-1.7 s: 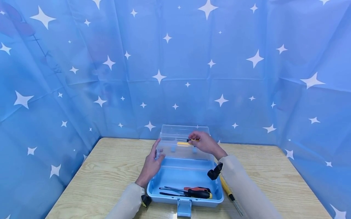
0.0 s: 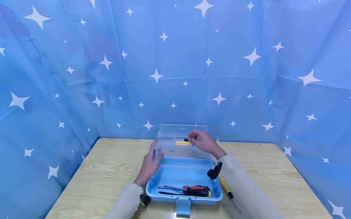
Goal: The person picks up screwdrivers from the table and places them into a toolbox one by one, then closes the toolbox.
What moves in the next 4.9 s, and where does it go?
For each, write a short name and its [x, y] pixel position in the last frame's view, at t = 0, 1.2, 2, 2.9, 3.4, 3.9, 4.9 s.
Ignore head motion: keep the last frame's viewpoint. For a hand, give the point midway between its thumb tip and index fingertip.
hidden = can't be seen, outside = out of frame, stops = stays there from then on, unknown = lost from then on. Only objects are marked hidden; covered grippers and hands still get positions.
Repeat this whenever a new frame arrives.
right hand: [193, 139] [198, 138] [214, 142] [226, 161] [228, 170] [227, 173] [225, 180]

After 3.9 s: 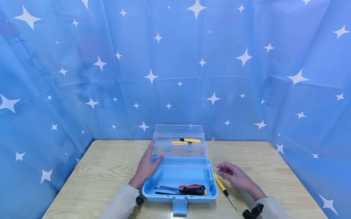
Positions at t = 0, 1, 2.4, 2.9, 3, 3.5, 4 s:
small yellow screwdriver: [224, 190] [224, 189] [225, 186] [225, 185] [225, 185] [223, 174] [222, 171]
right hand: [222, 171] [220, 178] [221, 176] [221, 175] [222, 175] [224, 170] [225, 169]

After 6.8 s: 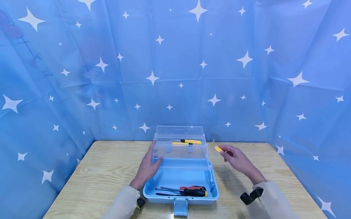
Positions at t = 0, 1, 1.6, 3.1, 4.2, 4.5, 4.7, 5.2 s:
small yellow screwdriver: [221, 151] [216, 144] [212, 140] [187, 135] [178, 138] [177, 139] stops
right hand: [223, 150] [218, 143] [214, 139] [189, 134] [180, 138] [179, 139] stops

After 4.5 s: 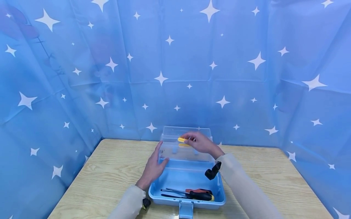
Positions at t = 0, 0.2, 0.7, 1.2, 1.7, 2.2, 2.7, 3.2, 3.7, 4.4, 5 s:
small yellow screwdriver: [184, 141] [184, 142] [184, 142] [185, 140] [185, 142] [185, 143] [184, 143] [184, 142] [186, 142] [193, 143] [193, 143]
right hand: [186, 140] [185, 142] [186, 143] [188, 141] [187, 142] [187, 143] [188, 143] [189, 142] [191, 142] [203, 141] [216, 141]

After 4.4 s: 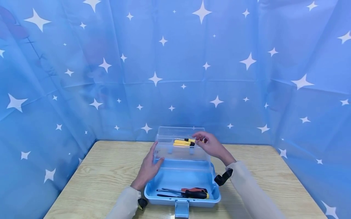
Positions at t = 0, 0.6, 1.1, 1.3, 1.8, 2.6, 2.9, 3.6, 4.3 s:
left hand: [164, 149] [157, 147] [154, 144] [154, 143] [152, 140] [153, 139] [153, 139] [153, 138] [151, 134]
right hand: [198, 140] [210, 140] [216, 145] [216, 147] [214, 147] [213, 145] [213, 145] [215, 141] [217, 137]

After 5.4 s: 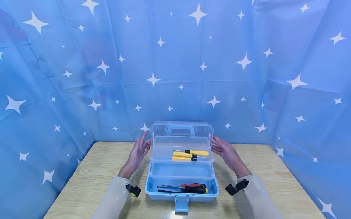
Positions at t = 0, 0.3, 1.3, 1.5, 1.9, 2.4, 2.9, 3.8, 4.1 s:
blue toolbox with clear lid: [182, 165] [182, 165] [182, 171] [182, 173] [182, 174] stops
left hand: [146, 135] [146, 135] [148, 141] [149, 144] [151, 153] [151, 161] [151, 168] [155, 166] [162, 163]
right hand: [219, 137] [220, 138] [223, 144] [222, 148] [223, 157] [223, 163] [223, 169] [217, 171] [212, 172]

